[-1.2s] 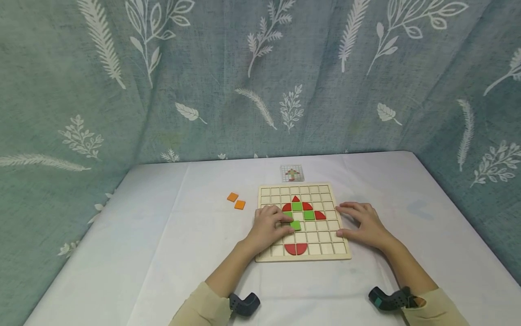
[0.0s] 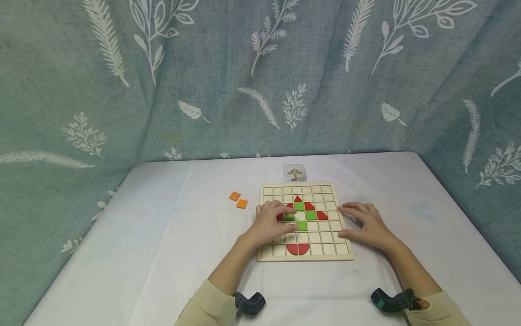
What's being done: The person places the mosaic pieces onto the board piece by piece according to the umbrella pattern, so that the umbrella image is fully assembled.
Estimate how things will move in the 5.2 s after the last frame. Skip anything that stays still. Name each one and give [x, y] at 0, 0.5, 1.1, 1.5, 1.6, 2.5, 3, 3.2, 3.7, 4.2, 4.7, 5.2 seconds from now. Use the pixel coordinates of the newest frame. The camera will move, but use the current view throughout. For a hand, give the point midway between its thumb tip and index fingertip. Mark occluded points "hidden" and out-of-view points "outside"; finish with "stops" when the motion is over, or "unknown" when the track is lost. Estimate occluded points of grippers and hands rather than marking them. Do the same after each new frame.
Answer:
orange square tile: [242, 204] [242, 204] [242, 204] [242, 204] [242, 204] [245, 205] [251, 205] [256, 204] [273, 205] [294, 211] [301, 215] [301, 215]
left hand: [287, 220] [275, 209] [252, 198] [242, 197] [240, 198] [234, 205] [240, 204] [246, 204] [262, 204] [282, 211] [288, 215] [287, 213]

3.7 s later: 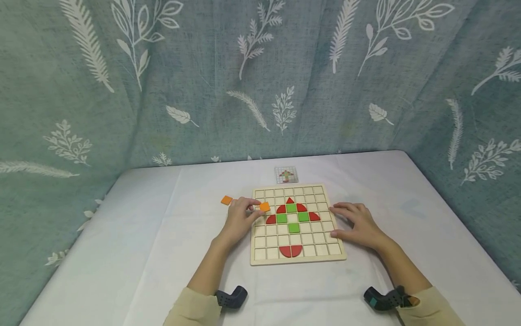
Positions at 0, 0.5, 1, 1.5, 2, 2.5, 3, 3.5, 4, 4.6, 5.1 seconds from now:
orange square tile: [265, 207] [285, 213] [293, 217] stops
orange square tile: [226, 200] [226, 200] [226, 200] [226, 200] [226, 200] [226, 200] [226, 200] [227, 201] [230, 202] [242, 202] [253, 203]
left hand: [253, 208] [273, 213] [280, 218] [279, 215] [272, 210] [253, 204] [229, 198] [218, 201] [221, 201] [233, 203] [244, 203]

